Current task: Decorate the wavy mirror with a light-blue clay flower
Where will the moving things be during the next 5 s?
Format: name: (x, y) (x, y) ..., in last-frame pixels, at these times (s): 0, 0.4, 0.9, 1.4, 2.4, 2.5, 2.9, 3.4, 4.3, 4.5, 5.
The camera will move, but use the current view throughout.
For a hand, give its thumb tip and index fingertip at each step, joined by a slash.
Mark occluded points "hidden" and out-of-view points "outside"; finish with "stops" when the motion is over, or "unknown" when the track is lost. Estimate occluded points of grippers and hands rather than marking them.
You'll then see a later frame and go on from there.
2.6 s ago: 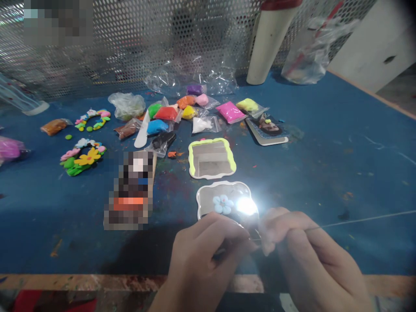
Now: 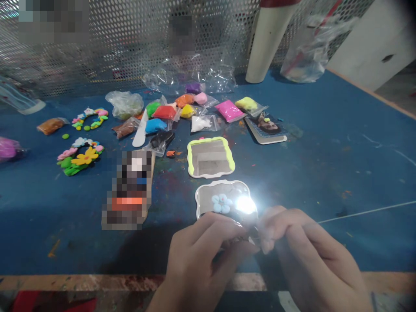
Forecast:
thin metal wire: (335, 219) (334, 221) (336, 223) (344, 224) (339, 225) (339, 224) (337, 224) (340, 223) (341, 225) (338, 225) (337, 224)
left hand: (246, 240)/(252, 239) (230, 228)/(241, 233) (219, 232)/(231, 229) (219, 229)/(229, 234) (213, 219)/(225, 224) (215, 215)/(226, 221) (220, 221)/(232, 226) (226, 226)/(239, 228) (228, 226)/(240, 227) (234, 228)/(240, 226) (238, 231)/(244, 234)
right hand: (283, 223)/(269, 246) (286, 219)/(270, 239) (289, 222)/(274, 244) (292, 225)/(275, 246) (293, 225)/(279, 249) (293, 223)/(278, 247) (291, 222)/(275, 244) (292, 223)/(277, 246) (300, 220)/(282, 241) (298, 222)/(281, 242) (300, 224)/(281, 245)

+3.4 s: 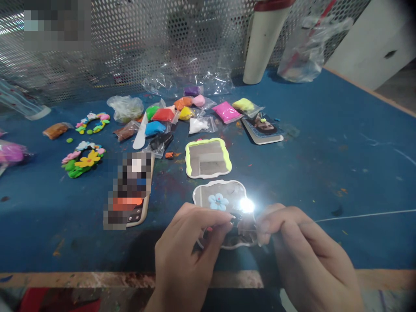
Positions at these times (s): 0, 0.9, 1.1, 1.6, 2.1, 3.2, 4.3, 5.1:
left hand: (220, 224)/(231, 225) (221, 224)/(232, 225) (228, 226)/(233, 224) (232, 229)/(237, 231) (230, 228)/(239, 228) (232, 233)/(239, 234) (234, 231)/(241, 231) (217, 228)/(209, 221)
right hand: (281, 220)/(266, 242) (289, 217)/(271, 237) (287, 219)/(270, 238) (288, 221)/(270, 241) (287, 220)/(269, 242) (275, 220)/(262, 240) (272, 223)/(261, 246) (247, 184)/(241, 202)

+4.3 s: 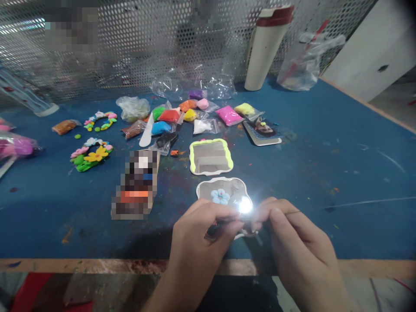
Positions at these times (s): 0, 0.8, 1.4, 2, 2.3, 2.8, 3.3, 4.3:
left hand: (236, 221)/(242, 220) (219, 220)/(212, 213) (218, 224)/(212, 227) (218, 224)/(211, 229) (217, 224)/(210, 229) (217, 223)/(210, 229) (217, 222)/(211, 229) (208, 223)/(217, 232)
right hand: (271, 211)/(261, 231) (249, 177)/(243, 194) (235, 177)/(233, 194) (237, 180)/(232, 197) (236, 180)/(232, 196) (237, 178)/(233, 195) (237, 180)/(232, 196) (276, 205)/(260, 209)

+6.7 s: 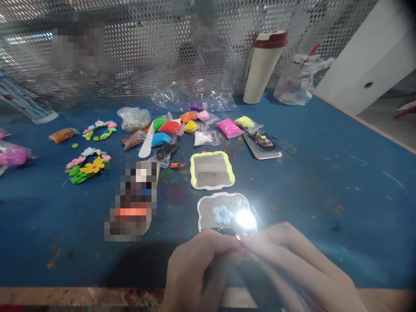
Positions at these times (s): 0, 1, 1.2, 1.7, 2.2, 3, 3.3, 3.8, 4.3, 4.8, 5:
thin metal wire: hidden (279, 262) (279, 263) (280, 262) (281, 267) (280, 266) (280, 267) (284, 265) (284, 266) (286, 268) (287, 269)
left hand: (235, 252)/(244, 256) (221, 241)/(231, 246) (224, 242)/(235, 247) (223, 243)/(234, 246) (222, 242)/(230, 250) (229, 248)/(241, 252) (229, 248)/(240, 261) (229, 246)/(240, 255) (228, 249)/(241, 263) (232, 248)/(241, 270) (239, 251)/(250, 260)

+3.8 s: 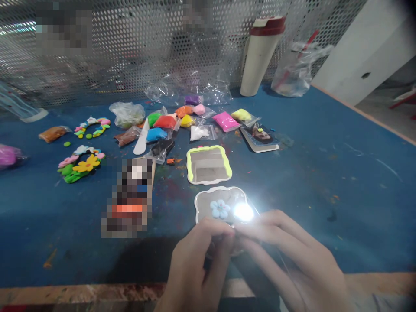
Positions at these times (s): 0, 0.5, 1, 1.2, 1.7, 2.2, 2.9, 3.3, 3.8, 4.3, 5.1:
thin metal wire: (281, 256) (281, 256) (283, 258) (283, 259) (293, 250) (295, 249) (291, 253) (294, 256) (302, 260) (313, 265) (313, 250)
left hand: (226, 238)/(237, 247) (225, 242)/(239, 255) (229, 240)/(239, 261) (236, 244)/(247, 252) (220, 243)/(233, 239) (219, 241)/(226, 231) (219, 240)/(228, 237) (226, 239)/(238, 234) (240, 254)/(257, 239) (248, 256)/(266, 247) (221, 229)/(236, 230)
right hand: (247, 241)/(235, 235) (245, 242)/(236, 242) (250, 242)/(234, 236) (247, 246)/(231, 239) (250, 236)/(249, 244) (255, 229)/(259, 245) (246, 231)/(249, 242) (250, 231)/(250, 240) (251, 239)/(245, 256) (259, 244)/(246, 267) (265, 218)/(244, 213)

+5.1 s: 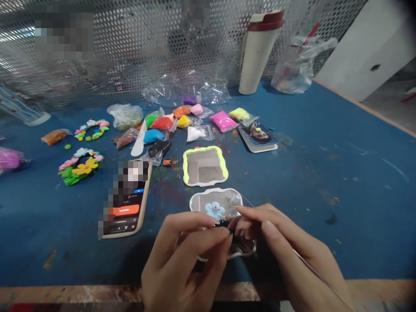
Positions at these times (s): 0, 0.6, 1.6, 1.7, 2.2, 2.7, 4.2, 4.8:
thin metal wire: (300, 258) (306, 262) (315, 215) (315, 214) (314, 213) (313, 214) (299, 221) (320, 224)
left hand: (211, 235)/(224, 236) (215, 232)/(225, 236) (216, 231)/(223, 233) (215, 233)/(225, 236) (221, 237)/(229, 239) (223, 239)/(230, 241) (200, 226)/(200, 208) (207, 219)/(210, 196)
right hand: (256, 223)/(234, 218) (264, 221)/(254, 214) (268, 216)/(255, 233) (270, 217)/(256, 234) (269, 223)/(256, 246) (268, 224)/(256, 247) (241, 210)/(231, 224) (253, 213)/(242, 225)

